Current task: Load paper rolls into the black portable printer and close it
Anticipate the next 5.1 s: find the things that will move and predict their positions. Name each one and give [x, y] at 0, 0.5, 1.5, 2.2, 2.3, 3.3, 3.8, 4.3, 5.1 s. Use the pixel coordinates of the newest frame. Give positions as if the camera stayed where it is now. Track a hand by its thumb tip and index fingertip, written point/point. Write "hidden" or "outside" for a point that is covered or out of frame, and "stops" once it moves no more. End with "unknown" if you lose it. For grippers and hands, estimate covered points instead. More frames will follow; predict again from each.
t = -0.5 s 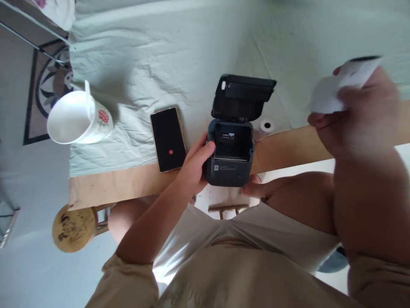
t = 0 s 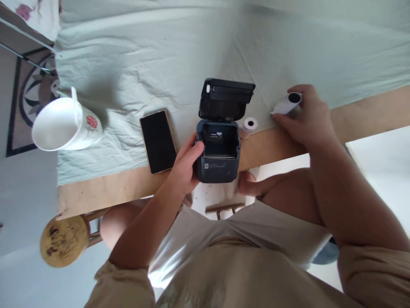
thick white paper roll with small core: [248, 127] [244, 125] [224, 136] [219, 143] [218, 144] [217, 168] [214, 166] [224, 144] [273, 104]
left hand: [203, 138]/[209, 136] [205, 136]/[208, 135] [208, 139]/[209, 132] [216, 156]/[205, 126] [216, 157]/[204, 126] [189, 130]/[206, 137] [188, 130]/[205, 137] [208, 140]/[214, 133] [193, 131]/[207, 136]
right hand: [275, 117]/[288, 92] [239, 134]/[234, 113] [230, 140]/[225, 135] [254, 112]/[260, 81] [260, 105]/[265, 75] [227, 145]/[222, 114] [225, 160]/[225, 116] [231, 141]/[229, 135] [257, 115]/[260, 103]

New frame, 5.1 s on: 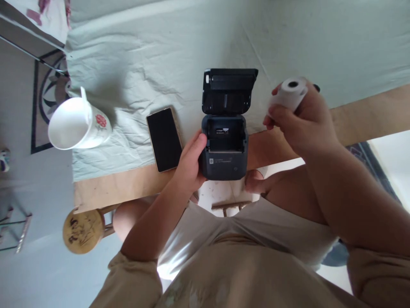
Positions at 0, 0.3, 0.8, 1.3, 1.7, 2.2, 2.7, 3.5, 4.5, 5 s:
thin paper roll with wide black core: [316, 89] [316, 89] [301, 98] [283, 112] [226, 135] [228, 143] [226, 163] [223, 159] [230, 140] [230, 147]
thick white paper roll with small core: [288, 98] [262, 114] [268, 109] stops
left hand: [199, 128]/[213, 133] [205, 128]/[213, 132] [207, 129]/[214, 133] [208, 130]/[214, 130] [204, 132]/[211, 128] [222, 152]/[211, 126] [215, 143]/[214, 135] [197, 129]/[210, 132] [214, 138]/[217, 127] [214, 138]/[219, 131]
right hand: [268, 110]/[272, 96] [254, 128]/[256, 101] [293, 105]/[293, 82] [261, 142]/[267, 90] [239, 140]/[237, 143] [270, 112]/[279, 67] [229, 145]/[228, 126] [229, 146]/[231, 119] [235, 131]/[234, 132] [238, 148]/[229, 136]

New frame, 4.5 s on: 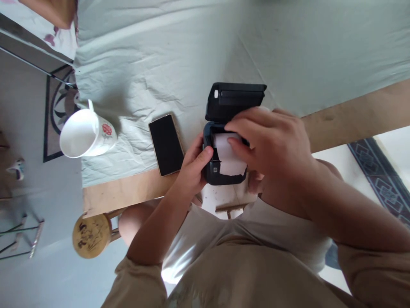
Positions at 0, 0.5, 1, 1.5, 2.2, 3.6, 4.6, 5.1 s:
thin paper roll with wide black core: [227, 144] [230, 149] [323, 89] [305, 101] stops
thick white paper roll with small core: [265, 110] [265, 110] [265, 110] [265, 110] [270, 120] [227, 147] [227, 169] [218, 162]
left hand: [212, 142]/[215, 131] [212, 142]/[218, 135] [208, 137]/[214, 131] [210, 137]/[217, 129] [207, 138]/[213, 132] [222, 161]/[211, 124] [194, 143]/[210, 135] [188, 133]/[205, 136]
right hand: [232, 135]/[231, 135] [236, 151]/[227, 139] [309, 95]/[305, 87] [268, 121]/[268, 95] [255, 142]/[261, 81] [271, 99]/[259, 79] [226, 154]/[223, 116] [227, 157]/[221, 123]

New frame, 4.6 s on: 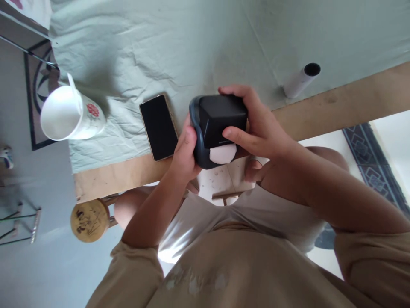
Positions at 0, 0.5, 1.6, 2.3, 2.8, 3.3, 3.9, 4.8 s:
thin paper roll with wide black core: [302, 80] [302, 80] [302, 80] [302, 80] [304, 75] [272, 95] [216, 123] [218, 155]
thick white paper roll with small core: [222, 153] [213, 146] [249, 115] [263, 99] stops
left hand: [186, 122]/[205, 117] [180, 114]/[199, 118] [194, 117]/[207, 118] [194, 114]/[210, 117] [200, 114]/[210, 116] [198, 114]/[209, 114] [202, 123]/[204, 120] [204, 130]/[209, 122]
right hand: [221, 134]/[219, 93] [222, 138]/[216, 101] [248, 120]/[241, 93] [263, 106]/[267, 76] [290, 93]/[303, 49] [242, 127]/[238, 91] [219, 140]/[225, 139] [221, 137]/[219, 99]

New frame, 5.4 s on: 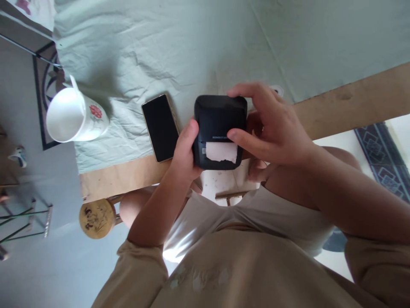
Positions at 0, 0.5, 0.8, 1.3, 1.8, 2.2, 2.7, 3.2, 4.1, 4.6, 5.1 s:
thin paper roll with wide black core: [221, 151] [216, 152] [226, 124] [228, 128] [353, 44] [311, 77] [310, 81] stops
thick white paper roll with small core: [276, 92] [276, 92] [276, 92] [276, 92] [276, 92] [276, 92] [264, 98] [267, 95] [218, 119] [216, 127] [221, 129]
left hand: [190, 116]/[210, 115] [192, 116]/[205, 121] [205, 116]/[215, 117] [212, 121]/[218, 120] [203, 115]/[214, 119] [204, 117]/[215, 117] [203, 117]/[213, 118] [205, 118]/[213, 118] [199, 121]/[208, 122] [197, 118]/[208, 122] [219, 140]/[209, 110]
right hand: [227, 133]/[225, 97] [225, 149]/[222, 102] [271, 92]/[264, 91] [232, 132]/[229, 122] [336, 48]/[318, 44] [301, 88]/[317, 48] [261, 113]/[255, 81] [257, 124]/[248, 66] [228, 127]/[238, 126] [224, 135]/[239, 134] [252, 105]/[256, 61]

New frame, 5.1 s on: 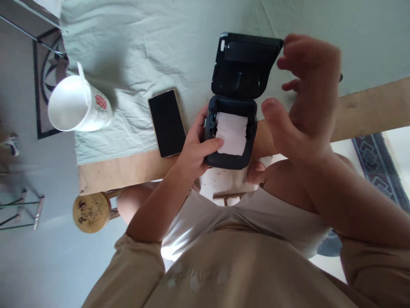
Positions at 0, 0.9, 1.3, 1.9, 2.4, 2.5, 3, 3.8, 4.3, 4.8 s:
black portable printer: [231, 127] [230, 134] [231, 132] [233, 131] [234, 128] [233, 128] [239, 134] [234, 130] stops
thin paper roll with wide black core: [340, 78] [340, 78] [340, 78] [340, 78] [340, 78] [340, 78] [340, 78] [340, 78] [318, 86] [357, 62]
thick white paper roll with small core: [231, 127] [228, 156] [233, 150] [232, 140] [235, 126] [235, 125] [239, 134] [273, 104] [277, 108] [277, 108]
left hand: [228, 138]/[218, 108] [226, 134]/[221, 122] [204, 114]/[213, 121] [213, 117]/[219, 121] [217, 118]/[225, 116] [217, 116]/[226, 116] [226, 122]/[234, 123] [219, 116]/[228, 121] [221, 116]/[227, 118] [220, 117]/[225, 119]
right hand: [266, 104]/[274, 61] [227, 144]/[232, 101] [239, 131]/[236, 102] [244, 139]/[250, 100] [286, 85]/[308, 97] [277, 96]/[293, 105] [242, 141]/[244, 126] [262, 124]/[268, 96] [306, 101]/[316, 71] [339, 75]/[361, 32]

